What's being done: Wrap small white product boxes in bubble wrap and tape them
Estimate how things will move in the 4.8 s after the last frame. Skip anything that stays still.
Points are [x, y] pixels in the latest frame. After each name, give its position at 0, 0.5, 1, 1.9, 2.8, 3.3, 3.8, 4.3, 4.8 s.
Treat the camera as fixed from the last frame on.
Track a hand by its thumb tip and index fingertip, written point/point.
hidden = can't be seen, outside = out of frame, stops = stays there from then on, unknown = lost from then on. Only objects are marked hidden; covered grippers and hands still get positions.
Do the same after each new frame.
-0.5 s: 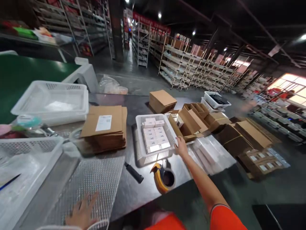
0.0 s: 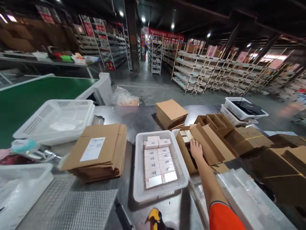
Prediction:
long white and blue product box: hidden [191, 147] outside outside outside outside outside outside outside
small white product box: hidden hidden hidden hidden [145, 145] outside outside outside outside
right hand: [193, 146]/[189, 142] [192, 150]/[194, 140] outside [84, 227]/[87, 216] [143, 147]/[143, 145] outside outside outside outside

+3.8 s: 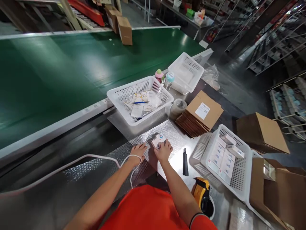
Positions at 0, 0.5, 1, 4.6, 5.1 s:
clear bubble wrap sheet: [139, 153] [140, 152] [140, 153] [142, 155] [135, 158]
long white and blue product box: [162, 139] [160, 139] [159, 140] [168, 140] [162, 146]
small white product box: [156, 142] [155, 145] [154, 145] [164, 140] [156, 146]
right hand: [156, 148]/[160, 144] [153, 149]/[160, 141] [152, 150]/[158, 141] [168, 146]/[169, 140] [159, 153]/[163, 142]

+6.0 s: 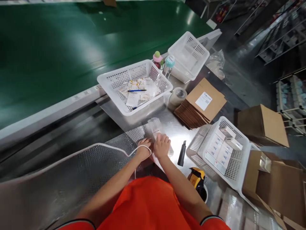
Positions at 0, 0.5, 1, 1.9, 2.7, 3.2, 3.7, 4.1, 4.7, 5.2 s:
clear bubble wrap sheet: [136, 144] [136, 145] [145, 144] [143, 140] [148, 138] [153, 136] [154, 135] [166, 131] [159, 135] [159, 136]
black utility knife: [182, 154] [182, 154] [168, 148] [148, 139] [186, 156] stops
left hand: [151, 148]/[154, 144] [148, 148]/[151, 139] [148, 147]/[147, 134] [142, 143]/[141, 130] [155, 142]/[153, 140] unknown
right hand: [158, 141]/[158, 134] [158, 141]/[157, 133] [176, 145]/[180, 140] [151, 152]/[153, 141] [165, 139]/[165, 132] [164, 140]/[164, 132] [158, 143]/[163, 132] [163, 141]/[164, 132] [169, 152]/[171, 143] [195, 195]/[193, 196]

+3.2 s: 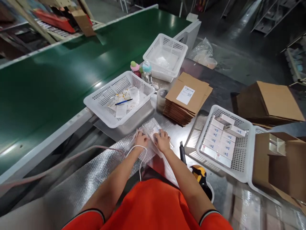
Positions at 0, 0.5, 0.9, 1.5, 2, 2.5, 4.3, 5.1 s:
clear bubble wrap sheet: [143, 141] [144, 139] [156, 133] [150, 138] [150, 139] [145, 140] [145, 146] [146, 148]
yellow tape dispenser: [202, 181] [202, 181] [202, 181] [202, 181] [201, 183] hidden [153, 147] [152, 152]
right hand: [155, 141]/[155, 134] [149, 146]/[154, 134] [154, 143]/[154, 134] [161, 153]/[162, 143] [194, 193]/[195, 194] unknown

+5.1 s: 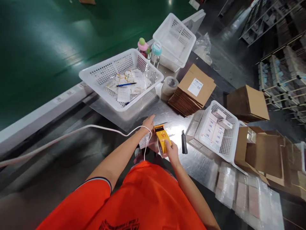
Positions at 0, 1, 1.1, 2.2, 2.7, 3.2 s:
clear bubble wrap sheet: [152, 136] [153, 137] [154, 136] [157, 132] [160, 133] [163, 133]
yellow tape dispenser: [163, 139] [164, 141] [164, 141] [169, 157] [178, 151] [206, 162]
left hand: [153, 122]/[157, 119] [151, 138]/[156, 129] [149, 144]/[155, 128] [162, 142]/[158, 127] unknown
right hand: [166, 140]/[165, 145] [168, 141]/[166, 146] [167, 141]/[166, 146] [170, 151]/[172, 159] [175, 141]/[179, 145] [199, 154]/[200, 155]

